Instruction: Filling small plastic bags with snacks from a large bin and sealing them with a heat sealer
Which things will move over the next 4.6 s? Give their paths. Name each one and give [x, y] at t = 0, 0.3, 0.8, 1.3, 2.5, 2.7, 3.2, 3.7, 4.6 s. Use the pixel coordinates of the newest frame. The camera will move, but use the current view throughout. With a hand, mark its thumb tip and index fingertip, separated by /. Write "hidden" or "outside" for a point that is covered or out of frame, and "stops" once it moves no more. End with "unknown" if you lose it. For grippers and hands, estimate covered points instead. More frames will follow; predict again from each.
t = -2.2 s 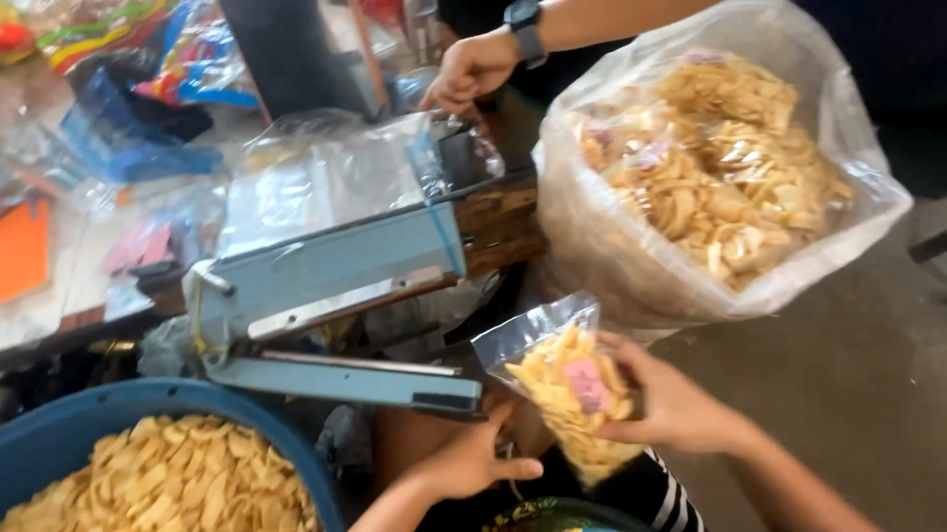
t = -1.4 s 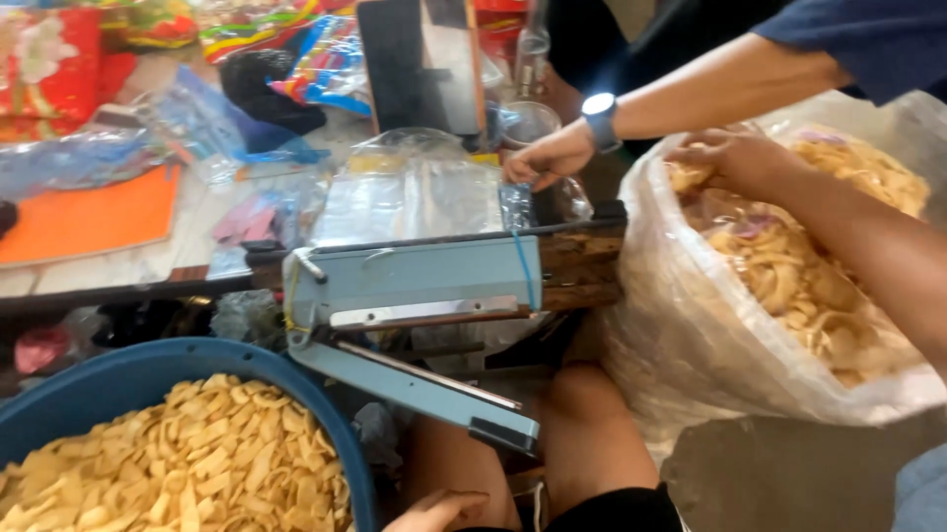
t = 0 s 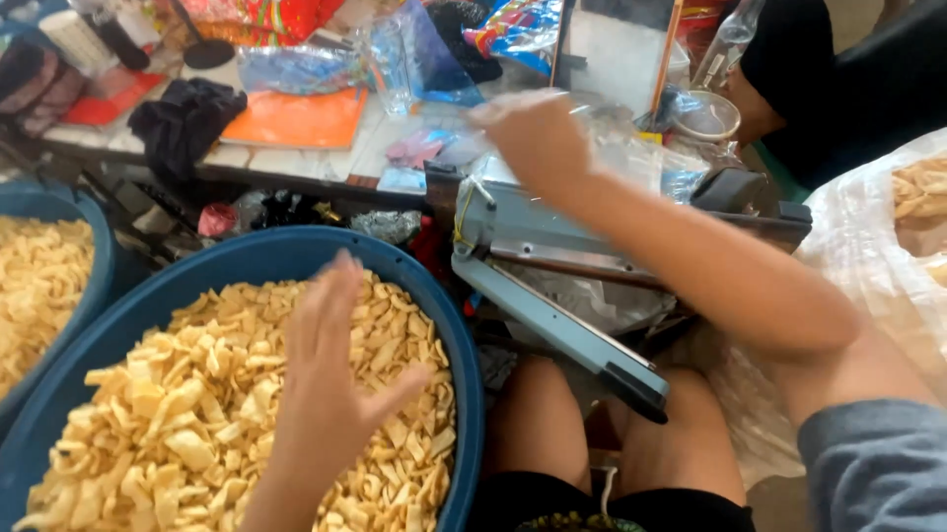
small clear snack bag: [436, 81] [329, 315] outside outside [225, 526] [249, 517] outside [229, 521] [186, 523]
handful of yellow snack chips: hidden hidden hidden [358, 358] [257, 470] [217, 530] hidden hidden hidden
left hand: [424, 366]/[365, 281] [274, 372]/[262, 364] outside outside outside/[248, 498] outside/[239, 494] outside/[174, 508] outside/[195, 491] outside/[152, 492]
right hand: [520, 133]/[491, 136] [353, 242]/[347, 246] [291, 319]/[304, 306] [316, 382]/[322, 332] [224, 509]/[246, 434] outside [373, 425]/[365, 371] [373, 488]/[326, 470] [274, 439]/[265, 398]

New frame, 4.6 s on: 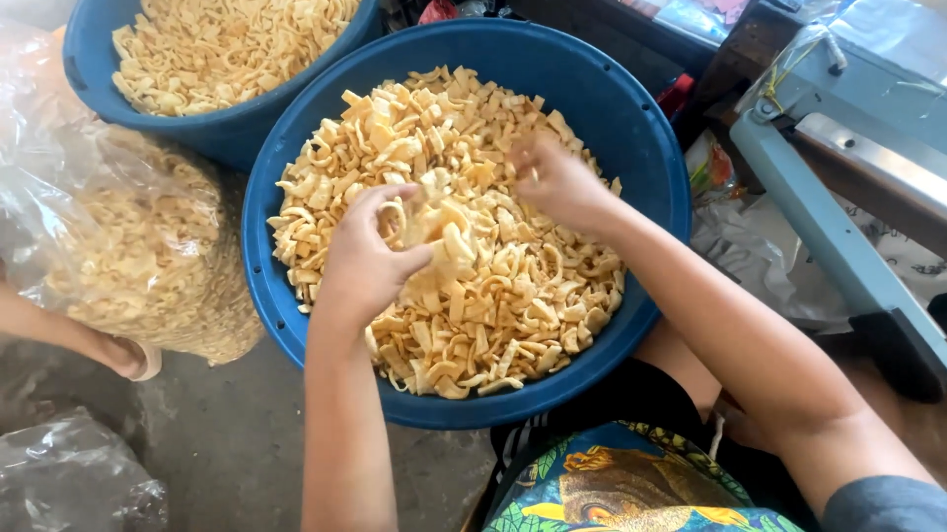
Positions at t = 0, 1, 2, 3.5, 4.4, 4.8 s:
small clear snack bag: [436, 236] [463, 212] [428, 180] [509, 189] [454, 300] [440, 311]
left hand: [427, 262]/[419, 199] [463, 216]/[451, 175] [404, 164]/[417, 95] [548, 297]/[516, 193] [488, 347]/[437, 264] [483, 356]/[442, 275]
right hand: [510, 212]/[514, 174] [441, 136]/[458, 107] [522, 305]/[508, 285] [441, 100]/[469, 100] [460, 271]/[497, 276] [443, 323]/[416, 299]

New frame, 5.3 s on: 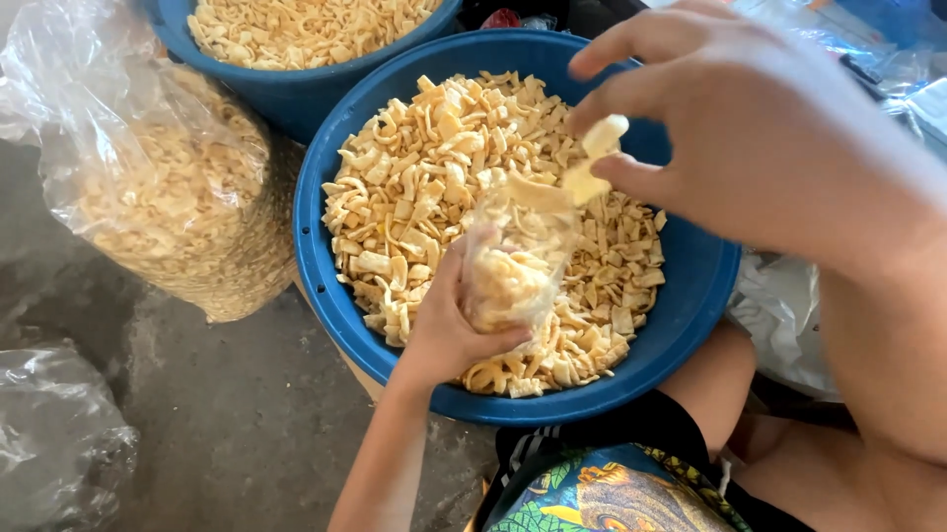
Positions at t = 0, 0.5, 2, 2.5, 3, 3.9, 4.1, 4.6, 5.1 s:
small clear snack bag: [515, 266] [524, 296] [535, 291] hidden hidden [529, 284] [521, 287] [508, 279] [553, 272]
pink paper label: hidden hidden hidden hidden [868, 18] [548, 315] [542, 316] [513, 318] [567, 309]
left hand: [531, 336]/[493, 236] [542, 336]/[505, 243] [466, 289]/[489, 248] unknown
right hand: [598, 169]/[574, 154] [530, 257]/[499, 296] [880, 86]/[876, 81] [814, 77]/[822, 76] [880, 19]/[873, 17] [541, 289]/[531, 264] [534, 271]/[525, 250] [552, 270]/[523, 227] [610, 200]/[597, 202]

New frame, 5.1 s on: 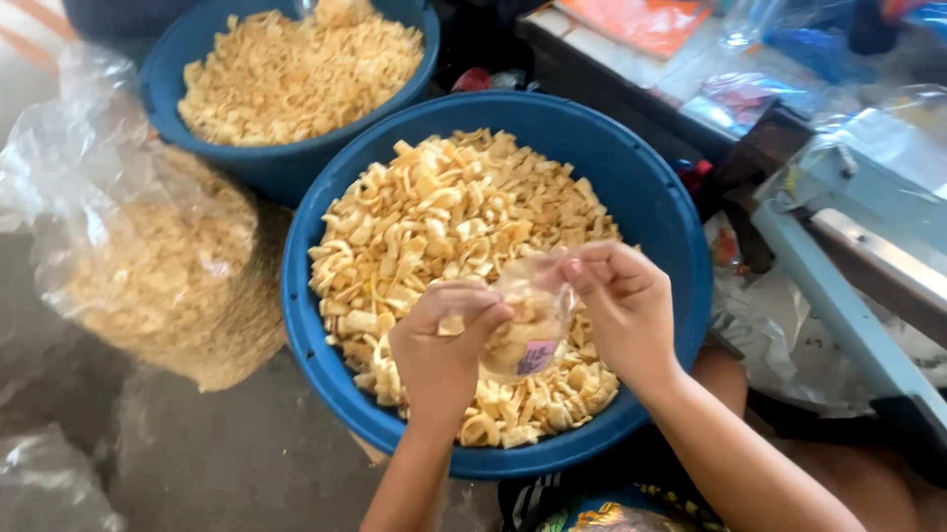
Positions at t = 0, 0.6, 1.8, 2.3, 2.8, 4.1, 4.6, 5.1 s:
small clear snack bag: [521, 322] outside [871, 292] [862, 296] [858, 312] [809, 319] [805, 323] [846, 299]
pink paper label: [537, 356] outside [865, 314] [861, 316] [859, 322] [816, 325] [816, 327] [843, 321]
blue heat sealer lever: [855, 332] [855, 332] [855, 332] [855, 332] [870, 308] [866, 290] [862, 294] [847, 315]
left hand: [526, 311]/[499, 293] outside [835, 228]/[853, 203] [878, 224]/[946, 275] [884, 216]/outside [806, 343]/[798, 304] [806, 352]/[792, 290] [840, 358]/[829, 305]
right hand: [564, 254]/[554, 256] outside outside outside outside outside outside [929, 418]/outside

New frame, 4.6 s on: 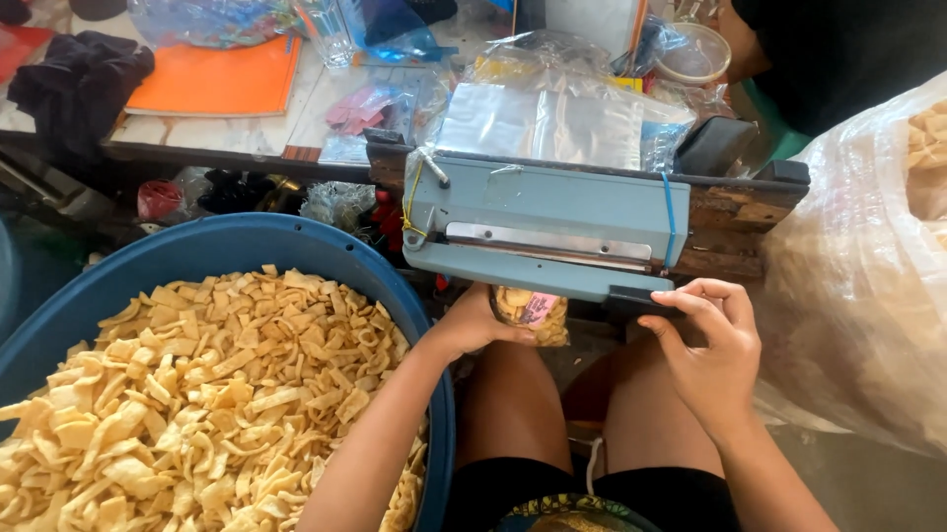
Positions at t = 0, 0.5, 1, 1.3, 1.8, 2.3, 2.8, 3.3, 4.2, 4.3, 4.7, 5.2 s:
small clear snack bag: [530, 310] [535, 282] [535, 283] [528, 285] [531, 284] [533, 284] [535, 283] [534, 284] [534, 283] [534, 283] [536, 282] [542, 296]
pink paper label: [539, 309] [545, 302] [553, 293] [549, 293] [551, 296] [553, 294] [553, 293] [551, 292] [551, 292] [551, 292] [553, 292] hidden
blue heat sealer lever: [539, 276] [531, 316] stops
left hand: [539, 344]/[510, 279] [554, 348]/[535, 284] [549, 342]/[533, 282] [552, 340]/[536, 278] [545, 343]/[532, 270] [556, 347]/[545, 283] [547, 340]/[535, 281] [551, 340]/[534, 282] [550, 342]/[535, 269] [550, 343]/[534, 272] [550, 346]/[532, 280] [542, 365]/[525, 301]
right hand: [643, 313]/[659, 295] [619, 385]/[630, 340] [595, 267]/[617, 231] [566, 268]/[576, 219] [465, 240]/[470, 195] [599, 272]/[607, 266] [585, 281]/[597, 284] [580, 284]/[591, 288] [580, 287]/[589, 290] [580, 287]/[590, 290] [582, 287]/[591, 290] [603, 313]/[611, 311]

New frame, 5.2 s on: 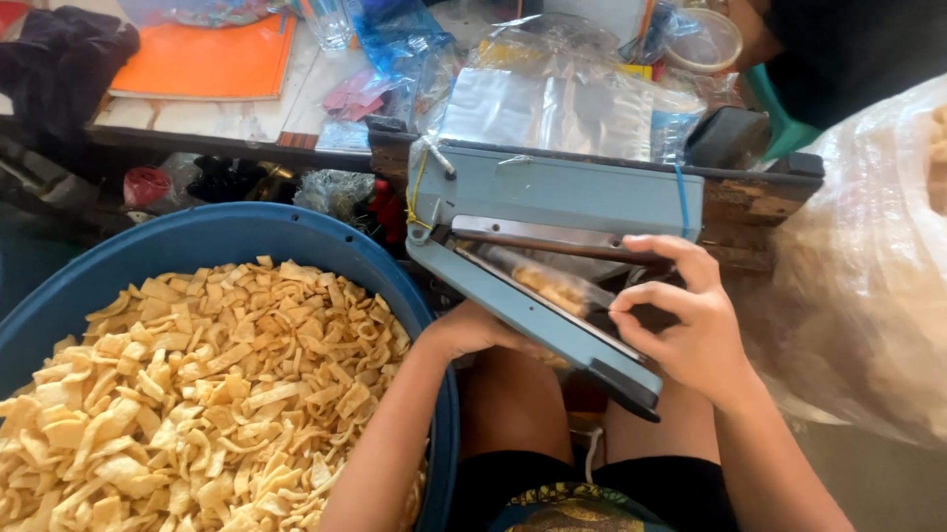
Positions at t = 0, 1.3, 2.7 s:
small clear snack bag: [550, 293] outside hidden
left hand: [550, 364]/[530, 297] [534, 497]/[544, 416] [170, 439]/[136, 433]
right hand: [615, 311]/[623, 309] outside unknown

